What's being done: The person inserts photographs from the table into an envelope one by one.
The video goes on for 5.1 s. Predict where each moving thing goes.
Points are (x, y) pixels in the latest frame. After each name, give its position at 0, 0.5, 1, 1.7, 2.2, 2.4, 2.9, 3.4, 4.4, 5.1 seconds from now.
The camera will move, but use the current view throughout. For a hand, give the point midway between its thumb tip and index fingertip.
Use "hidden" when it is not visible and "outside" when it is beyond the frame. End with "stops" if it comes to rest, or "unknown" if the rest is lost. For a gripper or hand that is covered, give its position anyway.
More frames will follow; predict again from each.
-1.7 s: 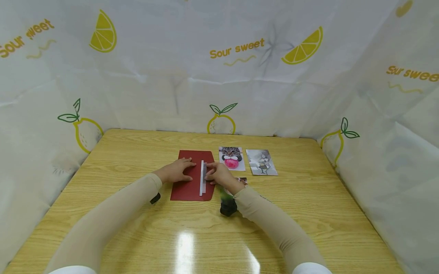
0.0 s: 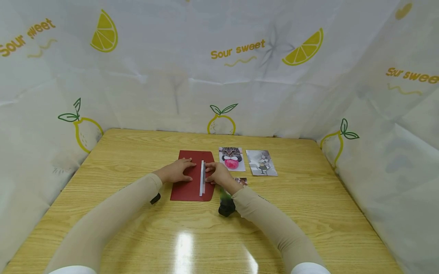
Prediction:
right hand: (208, 173) (208, 173) (208, 172) (208, 167) (233, 155) (245, 158) (253, 177) (251, 182) (251, 186) (252, 178)

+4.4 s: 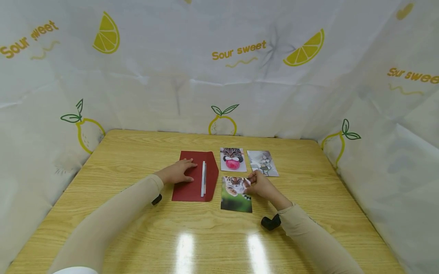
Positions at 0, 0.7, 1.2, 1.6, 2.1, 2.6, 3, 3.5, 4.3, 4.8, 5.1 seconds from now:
tiger cub photograph with green background: (236, 193) (237, 191) (241, 189) (240, 176) (230, 167) (220, 171) (218, 173) (217, 175) (217, 176) stops
right hand: (252, 186) (253, 178) (254, 176) (257, 166) (248, 160) (235, 165) (233, 167) (232, 168) (230, 171) (227, 172) (225, 171)

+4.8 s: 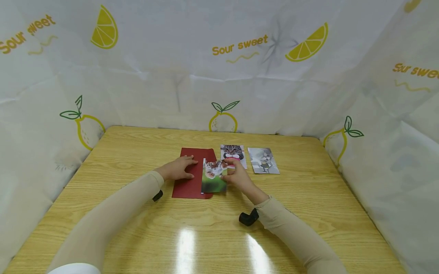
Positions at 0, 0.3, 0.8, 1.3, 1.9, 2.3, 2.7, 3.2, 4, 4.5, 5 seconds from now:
tiger cub photograph with green background: (215, 177) (213, 176) (211, 176) (210, 176) (210, 176) (209, 176) (209, 176) (207, 176) stops
right hand: (227, 169) (226, 169) (221, 168) (218, 168) (217, 168) (218, 169) (216, 169) (213, 169) stops

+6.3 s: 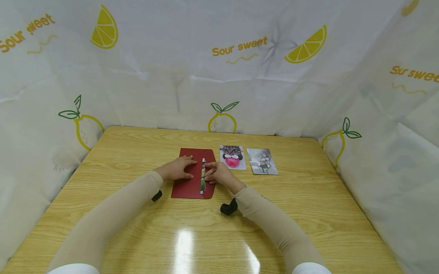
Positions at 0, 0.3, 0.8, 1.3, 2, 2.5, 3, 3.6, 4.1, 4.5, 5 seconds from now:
right hand: (208, 172) (208, 172) (207, 173) (207, 174) (208, 172) (230, 156) (267, 147) (281, 158) (277, 162) stops

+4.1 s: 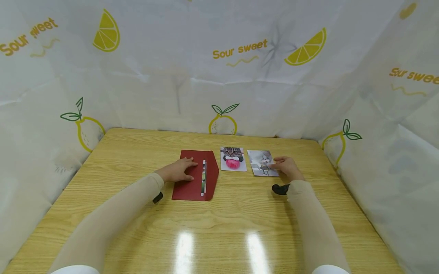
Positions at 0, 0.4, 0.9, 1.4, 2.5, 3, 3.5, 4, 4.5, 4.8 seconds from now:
grey-white illustrated character photograph: (263, 163) (262, 163) (263, 163) (266, 161) (230, 159) (222, 167) (220, 169) (220, 171) (217, 175) (217, 177)
right hand: (278, 163) (276, 165) (278, 164) (282, 160) (247, 162) (237, 170) (235, 172) (234, 174) (231, 177) (230, 178)

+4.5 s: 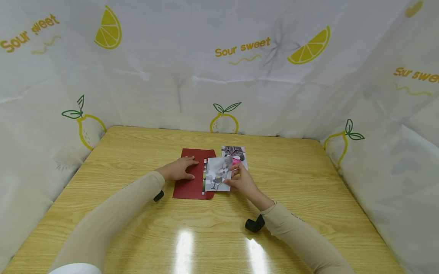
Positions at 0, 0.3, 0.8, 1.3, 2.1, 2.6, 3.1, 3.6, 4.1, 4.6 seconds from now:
right hand: (232, 177) (231, 178) (231, 178) (229, 179) (224, 177) (226, 175) (224, 174) (221, 172) stops

